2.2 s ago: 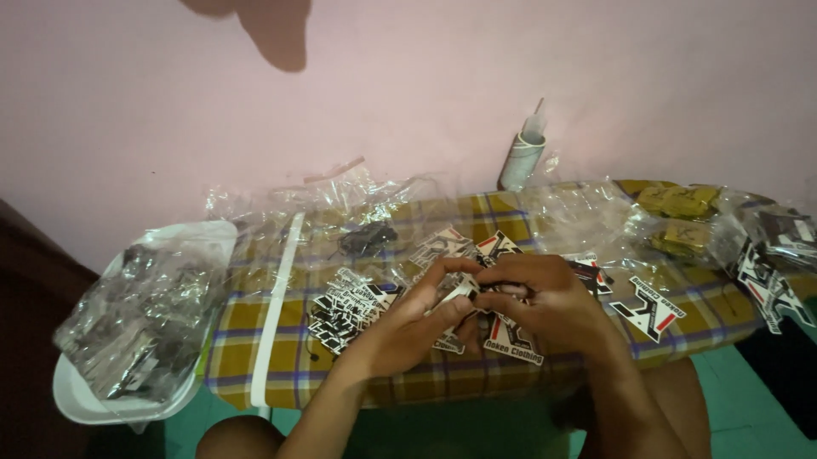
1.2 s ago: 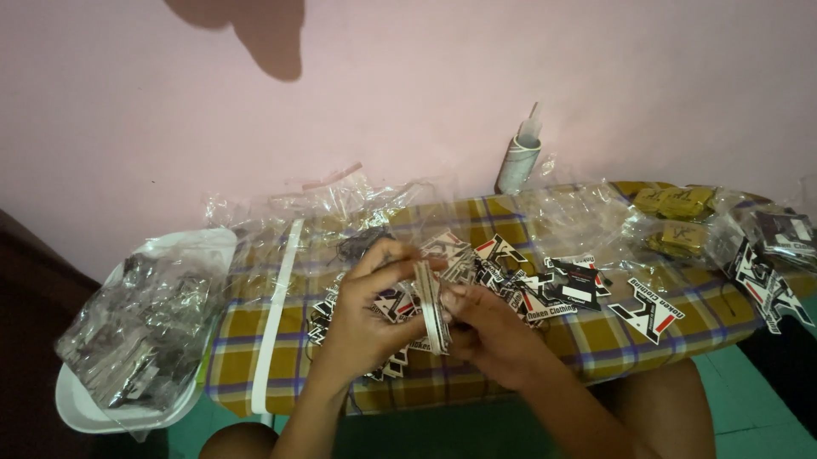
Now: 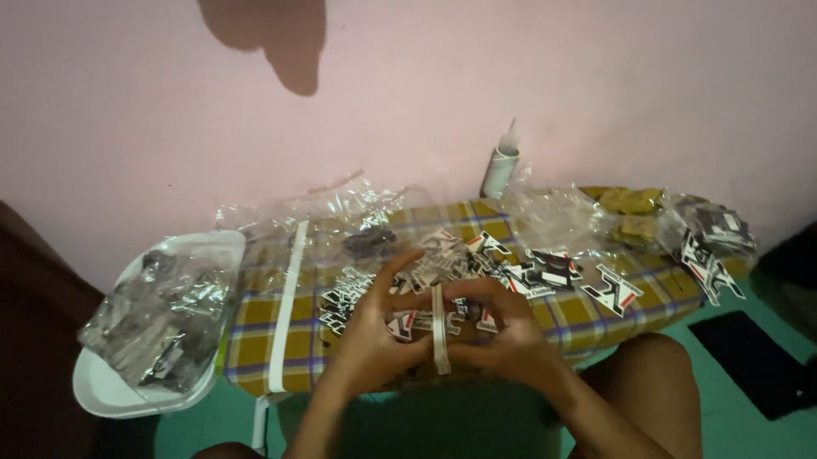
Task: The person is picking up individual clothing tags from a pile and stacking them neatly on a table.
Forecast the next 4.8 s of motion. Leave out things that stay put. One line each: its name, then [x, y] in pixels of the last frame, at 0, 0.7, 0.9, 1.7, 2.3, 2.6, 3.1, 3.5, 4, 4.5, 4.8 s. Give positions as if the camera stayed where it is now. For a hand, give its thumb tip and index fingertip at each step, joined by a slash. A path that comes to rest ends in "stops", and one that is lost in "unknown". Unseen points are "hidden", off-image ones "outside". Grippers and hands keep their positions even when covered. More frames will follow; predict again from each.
stack of clothing tags: [439, 328] [427, 313] [406, 307] [408, 304] [432, 307] [423, 305] [416, 305] [414, 304] [426, 306] [411, 307] [419, 311]
small bunch of black clothing tags: [696, 254] [696, 254] [705, 260] [702, 231] [495, 269] [493, 258] stops
K-shaped clothing tag: hidden hidden hidden hidden hidden hidden hidden [501, 247] [514, 234] [462, 273] [428, 303]
left hand: [440, 347]/[422, 250] [441, 327]/[445, 270] [418, 312]/[412, 261] [419, 307]/[411, 255] [444, 313]/[425, 255] [431, 305]/[420, 261] [426, 310]/[411, 264] [424, 309]/[413, 263] [434, 315]/[426, 267] [425, 313]/[414, 273] [430, 319]/[417, 278]
right hand: [443, 350]/[446, 298] [656, 273]/[659, 245] [683, 283]/[692, 248] [666, 259]/[700, 203] [491, 307]/[495, 240] [496, 275]/[496, 237] [501, 280]/[487, 249] [496, 269]/[500, 225] [528, 228]/[522, 233] [478, 283]/[477, 262] [444, 310]/[447, 292]

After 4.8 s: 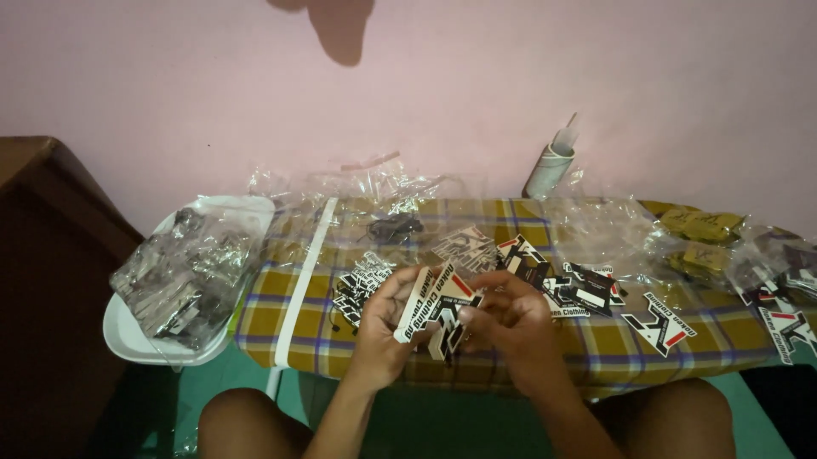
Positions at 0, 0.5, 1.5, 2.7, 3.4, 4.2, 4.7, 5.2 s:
stack of clothing tags: [434, 310] [444, 319] [423, 293] [419, 293] [401, 295] [394, 306] stops
K-shaped clothing tag: [446, 303] [451, 315] [428, 291] [419, 293] [401, 295] [394, 306] stops
left hand: [444, 320]/[437, 275] [431, 341]/[446, 283] [437, 306]/[434, 261] [405, 279]/[400, 281] [414, 296]/[395, 243] [405, 317]/[402, 251] [400, 314]/[402, 253] [396, 310]/[402, 250]
right hand: [462, 314]/[468, 294] [456, 325]/[461, 307] [454, 320]/[449, 313] [443, 311]/[446, 297] [431, 313]/[433, 267] [429, 319]/[431, 295] [431, 317]/[428, 309] [424, 320]/[423, 309]

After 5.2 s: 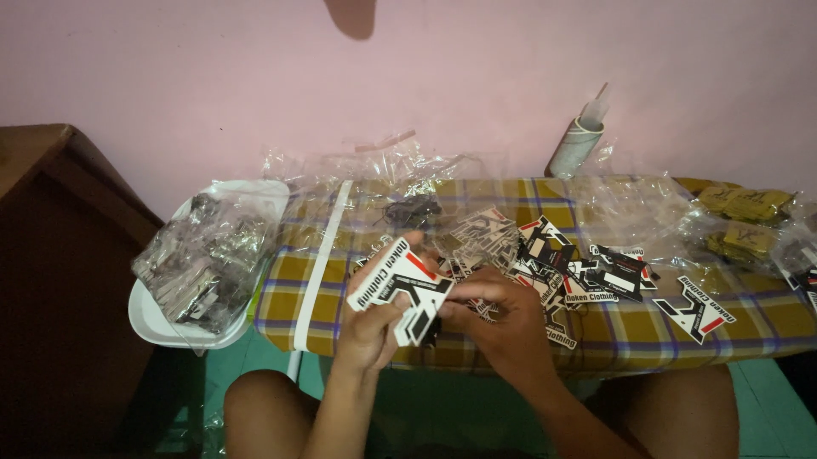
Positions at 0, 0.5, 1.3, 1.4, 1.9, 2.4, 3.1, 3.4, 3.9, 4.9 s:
stack of clothing tags: [403, 289] [397, 290] [407, 292] [402, 290] [381, 286] [439, 321] [452, 325] [433, 311] [434, 282] [435, 284]
K-shaped clothing tag: [403, 289] [397, 290] [407, 292] [402, 290] [381, 286] [443, 321] [457, 322] [439, 310] [434, 282] [435, 284]
K-shaped clothing tag: [618, 272] [618, 272] [618, 272] [618, 272] [618, 272] [618, 272] [618, 272] [618, 272] [618, 272] [644, 268]
left hand: [410, 297]/[416, 234] [402, 299]/[410, 235] [412, 300]/[418, 237] [408, 299]/[413, 236] [389, 295]/[396, 231] [452, 335]/[460, 273] [468, 341]/[481, 290] [452, 324]/[459, 266] [449, 286]/[443, 236] [450, 289]/[447, 237]
right hand: [440, 306]/[439, 295] [440, 312]/[437, 305] [443, 308]/[440, 300] [447, 311]/[446, 307] [439, 343]/[439, 335] [463, 351]/[461, 322] [491, 348]/[483, 304] [670, 303]/[670, 291] [688, 285]/[683, 273] [657, 278]/[644, 264]

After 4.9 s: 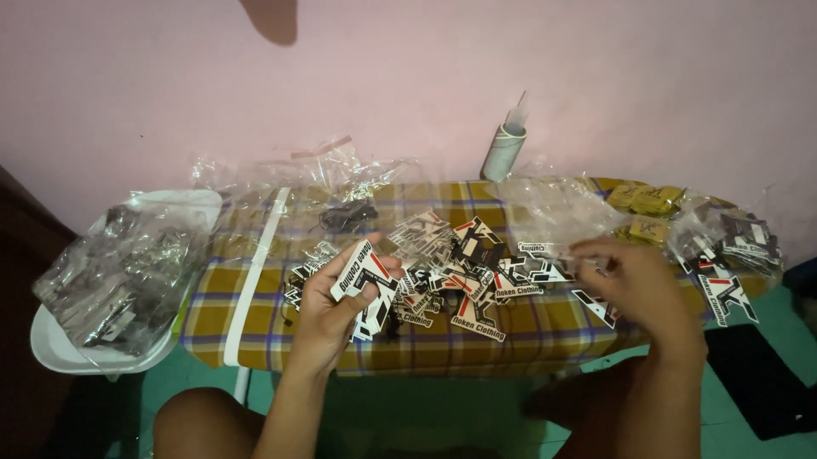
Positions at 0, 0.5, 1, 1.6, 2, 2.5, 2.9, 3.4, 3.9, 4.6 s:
stack of clothing tags: [365, 284] [360, 284] [366, 307] [386, 325] [356, 298] [336, 292] [352, 301] [358, 298] [343, 289] [324, 296]
K-shaped clothing tag: [365, 284] [360, 284] [371, 305] hidden hidden hidden hidden hidden hidden hidden
K-shaped clothing tag: [562, 259] [556, 223] [441, 273] [382, 315] [353, 293] [333, 289] [351, 297] [357, 294] [337, 287] [318, 303]
left hand: [377, 287]/[378, 237] [373, 290]/[372, 242] [383, 319]/[396, 267] [401, 339]/[415, 280] [374, 311]/[376, 258] [348, 296]/[343, 242] [366, 306]/[365, 247] [372, 306]/[369, 243] [357, 295]/[353, 236] [345, 304]/[342, 243]
right hand: [576, 268]/[566, 256] [582, 218]/[576, 210] [486, 270]/[456, 274] [405, 303]/[397, 297] [409, 289]/[412, 287] [374, 317]/[365, 286] [391, 304]/[365, 304] [383, 302]/[365, 306] [377, 312]/[374, 336] [652, 301]/[660, 283]

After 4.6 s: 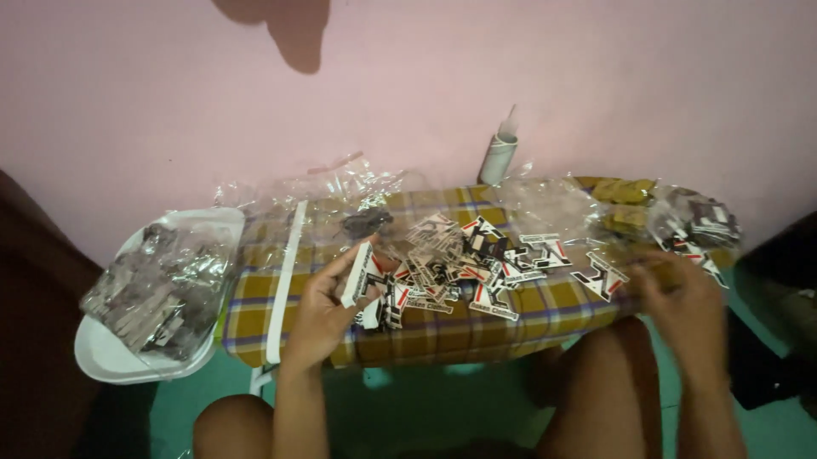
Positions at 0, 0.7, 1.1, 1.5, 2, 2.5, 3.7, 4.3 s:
stack of clothing tags: [364, 283] [371, 283] [385, 283] [391, 276] [380, 282] [398, 293] [361, 276] [365, 275]
K-shaped clothing tag: [368, 283] [375, 283] [378, 282] [381, 281] [385, 280] hidden hidden hidden
K-shaped clothing tag: [698, 260] [699, 264] [589, 222] [452, 238] [429, 258] [410, 281] [366, 265] [374, 263]
left hand: [383, 289]/[375, 237] [391, 290]/[380, 241] [402, 291]/[403, 243] [411, 281]/[406, 234] [399, 286]/[397, 247] [417, 299]/[403, 251] [377, 272]/[366, 232] [389, 275]/[379, 238]
right hand: [639, 273]/[644, 257] [699, 266]/[722, 251] [611, 223]/[619, 206] [467, 246]/[467, 247] [437, 257]/[431, 258] [416, 287]/[409, 301] [403, 315]/[399, 310] [395, 326]/[401, 261]

